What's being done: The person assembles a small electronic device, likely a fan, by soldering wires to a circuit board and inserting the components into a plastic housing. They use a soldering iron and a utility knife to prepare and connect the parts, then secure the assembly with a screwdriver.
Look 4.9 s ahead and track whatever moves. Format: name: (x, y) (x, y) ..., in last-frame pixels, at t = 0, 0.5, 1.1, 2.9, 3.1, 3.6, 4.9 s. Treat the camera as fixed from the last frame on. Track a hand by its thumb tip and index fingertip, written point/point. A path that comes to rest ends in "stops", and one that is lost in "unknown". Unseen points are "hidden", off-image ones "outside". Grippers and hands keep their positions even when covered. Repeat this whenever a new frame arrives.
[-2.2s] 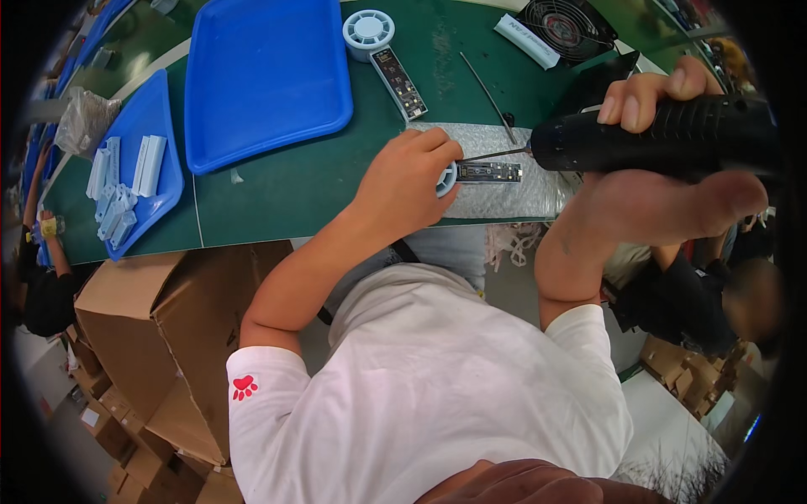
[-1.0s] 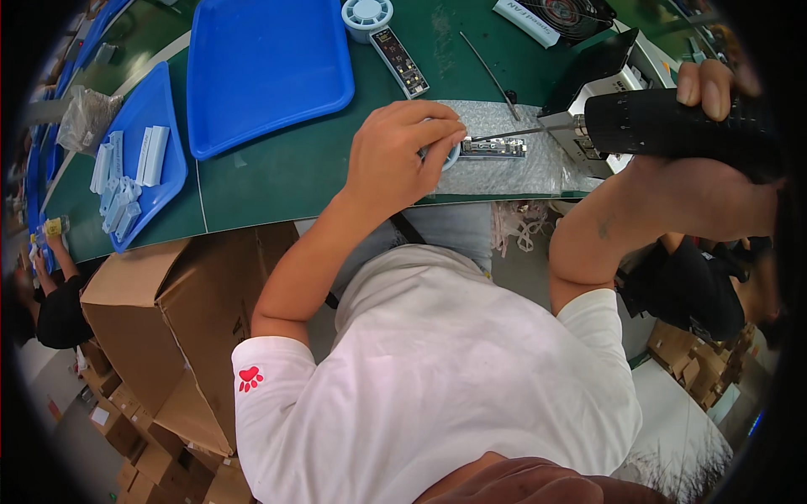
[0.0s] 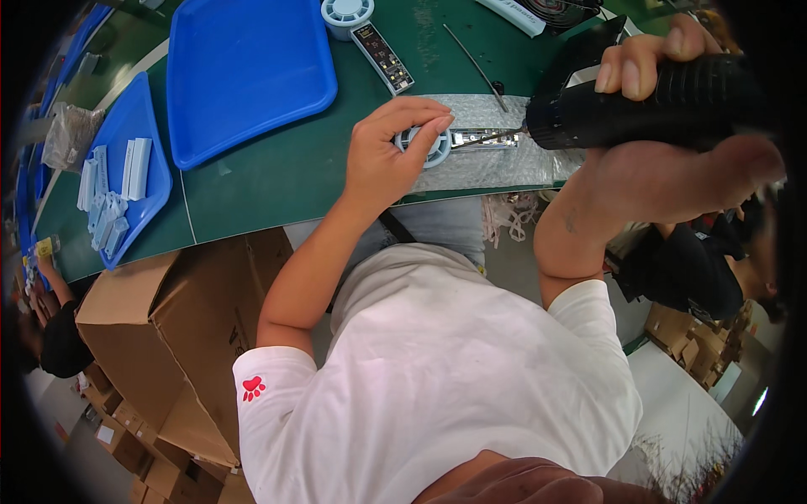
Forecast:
black electric screwdriver: (637, 111) (626, 104) (618, 113) (696, 116) (708, 104) (724, 98) (710, 96)
light blue fan housing: (462, 141) (460, 142) hidden (463, 142) (462, 142) (462, 142) (421, 138)
black circuit board: (485, 139) (485, 139) (485, 139) (485, 139) (485, 139) (485, 139) (430, 133)

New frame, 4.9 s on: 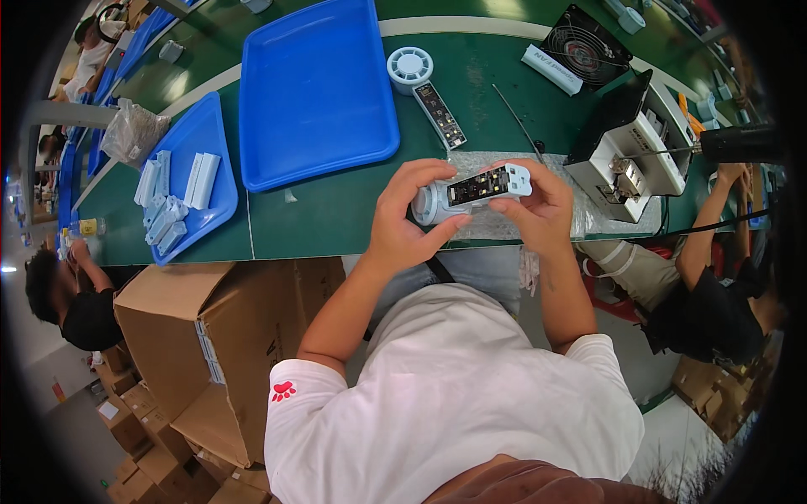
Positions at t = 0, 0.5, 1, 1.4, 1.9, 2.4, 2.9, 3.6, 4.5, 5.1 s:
light blue fan housing: (469, 193) (476, 193) (479, 194) (464, 200) (452, 202) (449, 201) (446, 201) (441, 216) stops
black circuit board: (478, 188) (461, 185) (453, 163) (466, 154) (494, 142) (488, 161) (494, 167) (488, 182) (475, 181) (477, 172)
orange battery: hidden hidden (499, 195) (486, 201) (477, 201) (469, 197) (471, 205) (456, 228) stops
left hand: (460, 217)/(449, 175) (477, 220)/(478, 193) (468, 194)/(454, 144) (474, 172)/(478, 131) (498, 152)/(503, 121) (503, 177)/(518, 163) (428, 223)/(408, 159) (417, 214)/(414, 189) (441, 201)/(437, 195) (439, 198)/(435, 194)
right hand: (488, 209)/(495, 164) (479, 212)/(483, 173) (502, 212)/(514, 175) (490, 216)/(500, 184) (477, 201)/(479, 175) (467, 184)/(464, 165) (467, 171)/(459, 169) (464, 180)/(455, 173) (448, 184)/(448, 175) (452, 181)/(449, 171)

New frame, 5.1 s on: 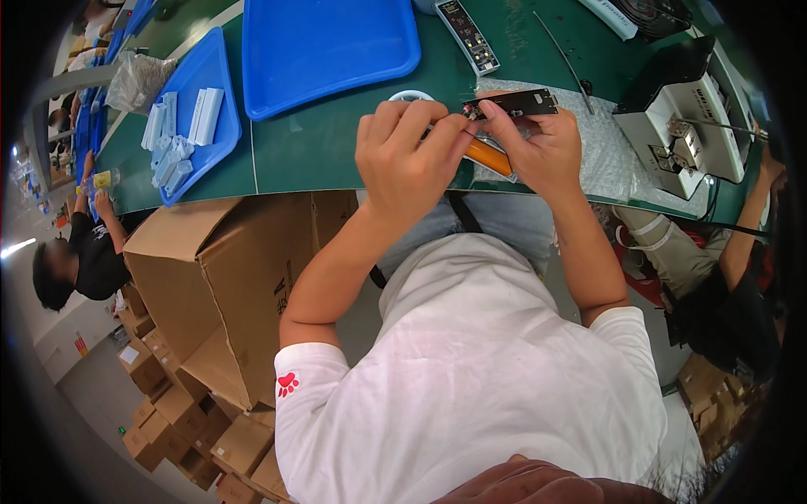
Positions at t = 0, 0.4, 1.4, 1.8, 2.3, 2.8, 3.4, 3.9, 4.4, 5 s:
light blue fan housing: (469, 146) (469, 146) (469, 146) (469, 146) (469, 146) (486, 150) (508, 145) (503, 144) (504, 141) (557, 149)
black circuit board: (512, 105) (515, 110) (506, 115) (507, 113) (499, 92) (525, 124) (541, 127) (526, 100) (517, 93) (508, 106)
orange battery: (487, 156) (487, 156) (487, 156) (487, 156) (487, 156) (520, 157) (538, 146) (539, 147) (540, 141) (575, 148)
left hand: (465, 131)/(459, 124) (468, 128)/(465, 122) (463, 124)/(457, 123) (462, 137)/(454, 130) (448, 160)/(448, 110) (464, 161)/(469, 127) (484, 160)/(496, 111) (481, 158)/(482, 141) (478, 169)/(475, 137) (535, 166)/(524, 133)
right hand: (481, 111)/(479, 100) (484, 113)/(483, 102) (475, 119)/(476, 107) (475, 117)/(475, 101) (471, 106)/(471, 91) (536, 135)/(549, 89) (584, 144)/(591, 130) (562, 96)/(564, 84) (537, 80)/(545, 68) unknown

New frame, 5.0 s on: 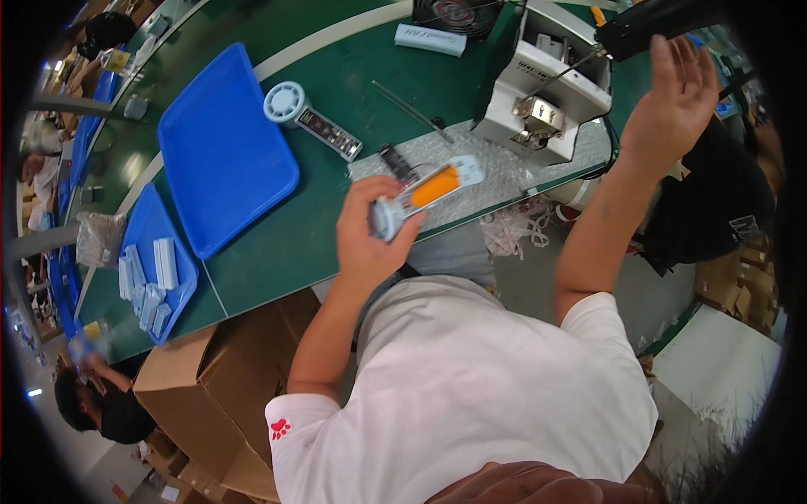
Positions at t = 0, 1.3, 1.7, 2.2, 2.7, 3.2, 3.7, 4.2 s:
light blue fan housing: (424, 195) (364, 229) (364, 229) (369, 223) (404, 209) (408, 207) (411, 207) (387, 214)
orange battery: (434, 188) (390, 217) (390, 217) (391, 215) (413, 205) (413, 206) (416, 208) (391, 212)
thin metal pry tool: (414, 111) hidden (390, 109) (494, 160) (456, 190) (471, 179) stops
left hand: (419, 214)/(394, 195) (341, 136)/(321, 107) (311, 115)/(343, 114) (394, 212)/(380, 178) (409, 225)/(408, 194) (410, 226)/(410, 198) (409, 226)/(417, 197) (404, 225)/(418, 201)
right hand: (656, 45)/(698, 56) (388, 87)/(372, 72) (443, 111)/(428, 96) (502, 150)/(480, 155) (438, 188)/(434, 188) (473, 172)/(458, 178) (484, 169)/(467, 176) (486, 159)/(470, 169)

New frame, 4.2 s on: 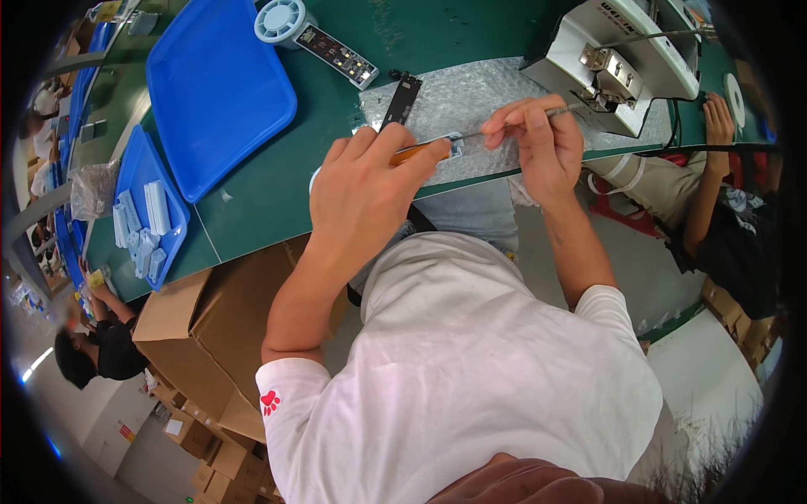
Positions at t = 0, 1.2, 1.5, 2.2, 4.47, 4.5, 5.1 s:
light blue fan housing: (403, 157) (414, 156) (423, 157) (379, 161) (393, 182) (394, 180) (426, 172)
black circuit board: (401, 105) (401, 105) (401, 105) (401, 105) (293, 100) (299, 105) (299, 109)
orange battery: (409, 155) hidden hidden (409, 161) (226, 112) (231, 112) (237, 99)
thin metal pry tool: (517, 122) (507, 111) (509, 113) (435, 126) hidden hidden hidden
left hand: (424, 171)/(444, 145) (417, 173)/(434, 157) (412, 175)/(425, 156) (423, 172)/(421, 143) (382, 192)/(369, 142) (381, 191)/(367, 143) (413, 183)/(395, 149)
right hand: (536, 107)/(513, 115) (517, 89)/(496, 108) (519, 91)/(498, 108) (417, 164)/(420, 119) (230, 116)/(257, 83) (235, 124)/(260, 87) (419, 15)/outside

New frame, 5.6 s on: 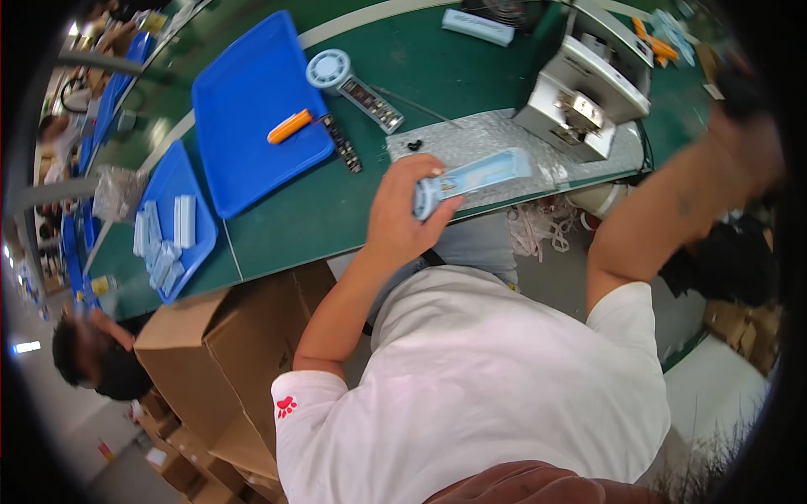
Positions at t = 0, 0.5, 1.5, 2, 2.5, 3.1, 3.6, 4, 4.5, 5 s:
black electric screwdriver: (681, 74) (665, 119) (599, 92) (616, 94) (613, 110) (609, 130) (629, 124) (642, 116) (641, 136) (625, 137)
light blue fan housing: (469, 179) (484, 168) (480, 178) (476, 171) (475, 168) (482, 180) stops
left hand: (451, 196)/(436, 170) (471, 191)/(464, 155) (467, 195)/(461, 156) (467, 195)/(444, 147) (443, 181)/(450, 162) (450, 185)/(456, 166) (453, 190)/(462, 163) (461, 187)/(470, 162) (455, 184)/(460, 168) (452, 185)/(460, 169)

